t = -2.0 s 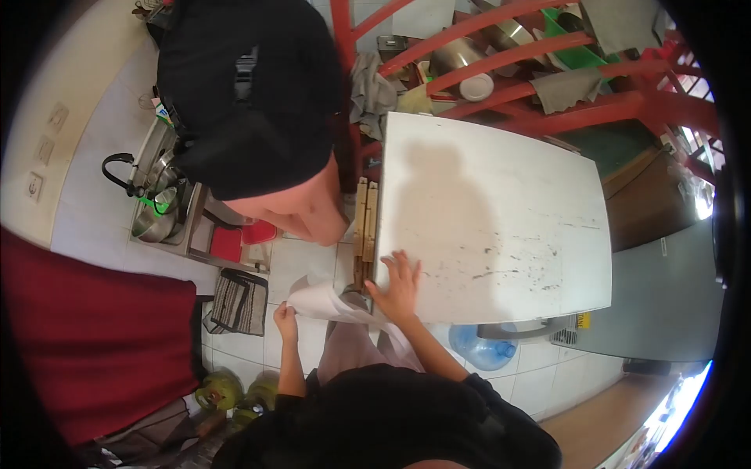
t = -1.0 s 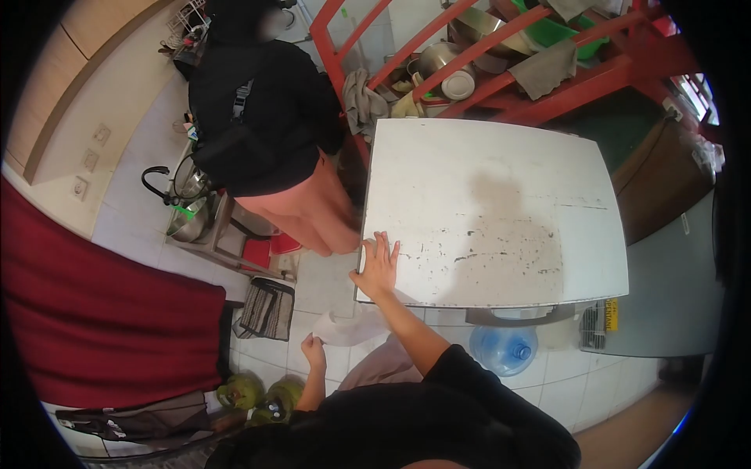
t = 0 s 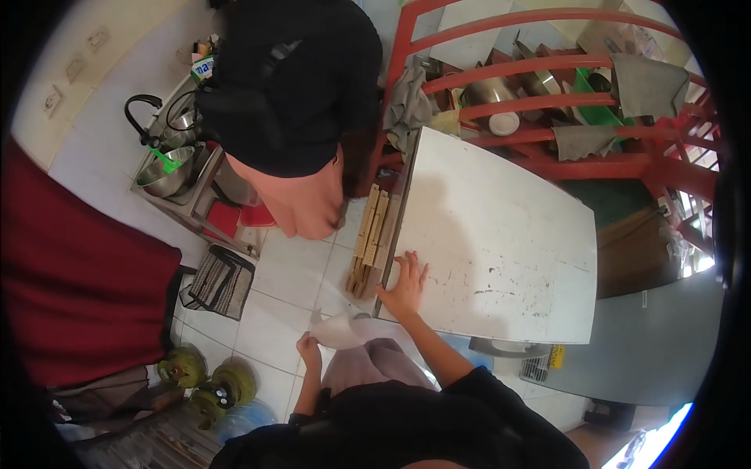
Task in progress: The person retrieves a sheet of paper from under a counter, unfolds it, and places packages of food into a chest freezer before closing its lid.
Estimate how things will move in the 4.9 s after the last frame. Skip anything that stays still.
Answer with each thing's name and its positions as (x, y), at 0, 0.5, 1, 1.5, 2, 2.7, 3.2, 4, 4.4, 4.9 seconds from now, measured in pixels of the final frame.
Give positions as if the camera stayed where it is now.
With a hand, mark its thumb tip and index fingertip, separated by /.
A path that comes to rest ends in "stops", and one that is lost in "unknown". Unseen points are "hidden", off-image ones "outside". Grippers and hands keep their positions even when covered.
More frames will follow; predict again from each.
white sheet of paper: (349, 331) (344, 334) (343, 332) (303, 333) (256, 371) (255, 403) (251, 272) (211, 222) (193, 222) (196, 221)
clear meat package with black label: hidden (384, 123) (384, 123) (485, 194) (465, 183) (356, 188) (219, 181) (196, 152) (189, 151) (193, 145)
left hand: (313, 337)/(319, 338) (302, 336)/(308, 337) (296, 340)/(301, 337) (251, 349)/(253, 344) (229, 398)/(232, 382) (222, 360)/(210, 352) (237, 239)/(229, 223) (176, 197)/(185, 191) (162, 194)/(176, 189) (158, 185)/(177, 179)
right hand: (382, 285)/(398, 260) (401, 280)/(411, 267) (467, 280)/(490, 272) (509, 215)/(524, 192) (494, 208)/(494, 202) (399, 181)/(407, 193) (186, 168)/(197, 173) (154, 136)/(165, 133) (148, 138)/(158, 132) (149, 131)/(158, 122)

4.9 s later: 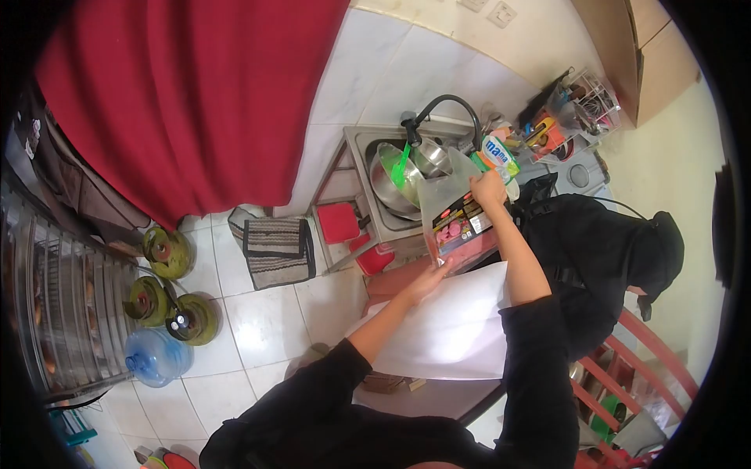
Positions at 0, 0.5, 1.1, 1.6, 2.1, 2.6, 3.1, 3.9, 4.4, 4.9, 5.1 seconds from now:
white sheet of paper: (444, 326) (439, 331) (448, 319) (452, 342) (454, 343) (457, 344) (458, 349) (459, 351) (403, 341) (376, 386) (388, 428)
clear meat package with black label: (453, 212) (454, 215) (457, 213) (459, 217) (460, 218) (459, 221) (463, 224) (466, 225) (454, 228) (460, 350) (431, 398)
left hand: (453, 260)/(450, 256) (457, 262)/(455, 260) (463, 254)/(463, 256) (467, 259)/(464, 258) (471, 259)/(469, 261) (472, 262)/(473, 265) (475, 265)/(475, 270) (479, 266)/(479, 272) (429, 286)/(422, 283) (395, 352)/(393, 322) (406, 390)/(402, 388)
right hand: (473, 180)/(482, 183) (472, 179)/(479, 179) (469, 173)/(479, 166) (475, 176)/(479, 175) (472, 177)/(480, 175) (469, 179)/(477, 178) (472, 182)/(479, 179) (475, 181)/(479, 179) (485, 218)/(492, 221) (465, 386)/(466, 379) (466, 440)/(466, 434)

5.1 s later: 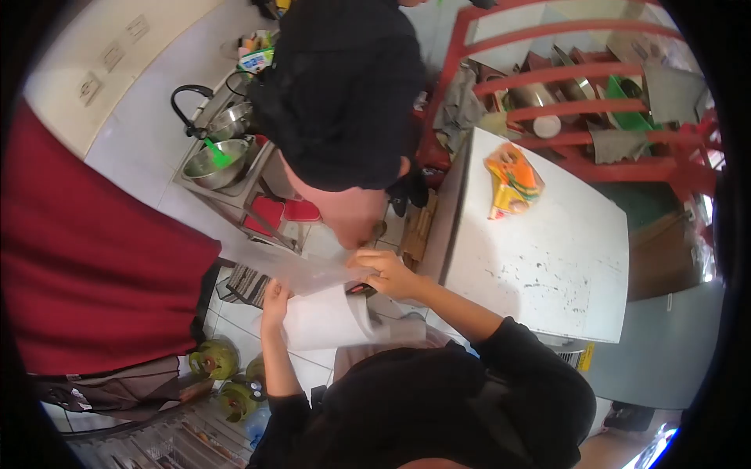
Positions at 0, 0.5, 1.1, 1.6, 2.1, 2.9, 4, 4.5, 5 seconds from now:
white sheet of paper: (325, 321) (415, 364) (408, 391) (381, 411) (368, 415) (397, 389) (438, 377) (447, 365) (455, 355)
clear meat package with black label: (299, 267) (414, 302) (410, 363) (402, 383) (391, 380) (362, 339) (378, 342) stops
orange and yellow food bag: (513, 179) (513, 179) (513, 182) (555, 268) (550, 279) (524, 398) (628, 300) (642, 216) (640, 148)
white chest freezer lid: (542, 240) (542, 240) (542, 240) (542, 240) (542, 240) (542, 240) (582, 185) (583, 160) (583, 139)
left hand: (289, 279)/(294, 279) (383, 341)/(391, 332) (396, 375)/(400, 369) (367, 395)/(375, 389) (352, 397)/(360, 391) (343, 379)/(346, 373) (382, 374)/(380, 370) unknown
right hand: (361, 277)/(356, 271) (509, 256)/(520, 223) (535, 179)/(539, 178) (585, 269)/(584, 265) (547, 296)/(553, 293) (561, 374)/(567, 371) (680, 266)/(673, 257) unknown

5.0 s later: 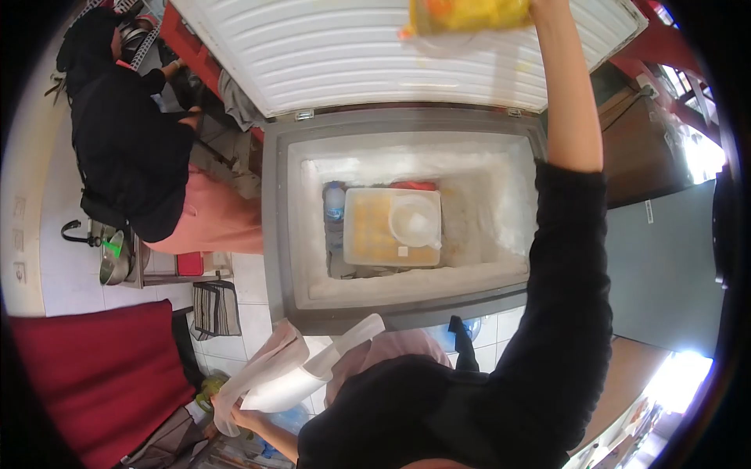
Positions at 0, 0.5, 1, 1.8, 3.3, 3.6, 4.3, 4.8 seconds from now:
white sheet of paper: (305, 376) (328, 357) (375, 349) (424, 375) hidden hidden (252, 438) (252, 445)
clear meat package with black label: (261, 369) (263, 342) (314, 316) (505, 272) (454, 220) (454, 220) (454, 220) hidden
orange and yellow food bag: (467, 14) (469, 209) (462, 234) (458, 240) stops
white chest freezer lid: (405, 47) (392, 55) (392, 55) (392, 55) hidden hidden (246, 112) (229, 131)
left hand: (229, 397)/(222, 390) (231, 352)/(232, 348) (291, 312)/(290, 312) (365, 332)/(356, 310) unknown
right hand: outside (498, 187)/(496, 193) (476, 222)/(480, 222) (545, 262)/(536, 267) unknown

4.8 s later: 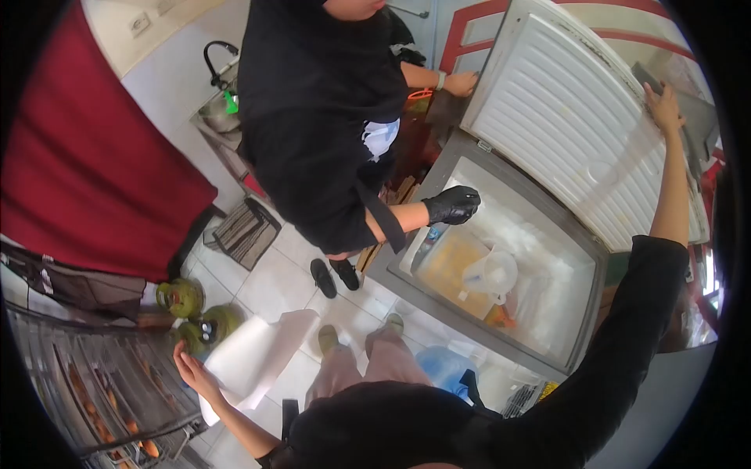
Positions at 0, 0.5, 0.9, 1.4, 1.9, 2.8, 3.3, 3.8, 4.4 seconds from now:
white sheet of paper: (253, 359) (240, 377) (188, 344) (194, 343) (200, 333) (199, 333) (210, 300) (222, 293) (233, 273)
white chest freezer lid: (581, 129) (513, 152) stops
left hand: (181, 352)/(180, 341) (161, 372)/(161, 363) (133, 337)/(134, 330) (133, 344)/(134, 335) (136, 329)/(138, 320) (138, 328)/(141, 322) (153, 294)/(155, 292) (157, 279)/(159, 277) (183, 259)/(183, 260)
right hand: (646, 85)/(666, 80) (615, 196)/(637, 196) (463, 305)/(482, 309) (462, 312)/(468, 310) (462, 315)/(467, 311) (459, 315)/(464, 310) (456, 308)/(462, 305) (455, 307)/(462, 304) (460, 309)/(464, 304)

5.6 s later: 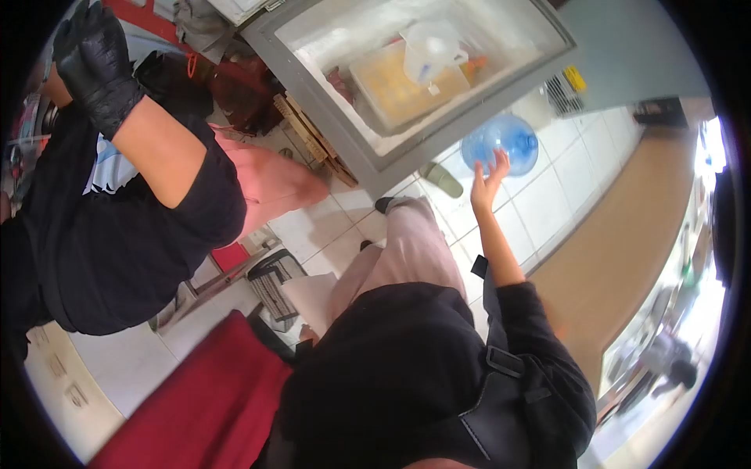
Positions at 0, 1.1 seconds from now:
white sheet of paper: (311, 299) (345, 271)
left hand: (297, 319)/(303, 321) (322, 290)/(328, 288)
right hand: (477, 167)/(495, 154) (478, 327)/(475, 326)

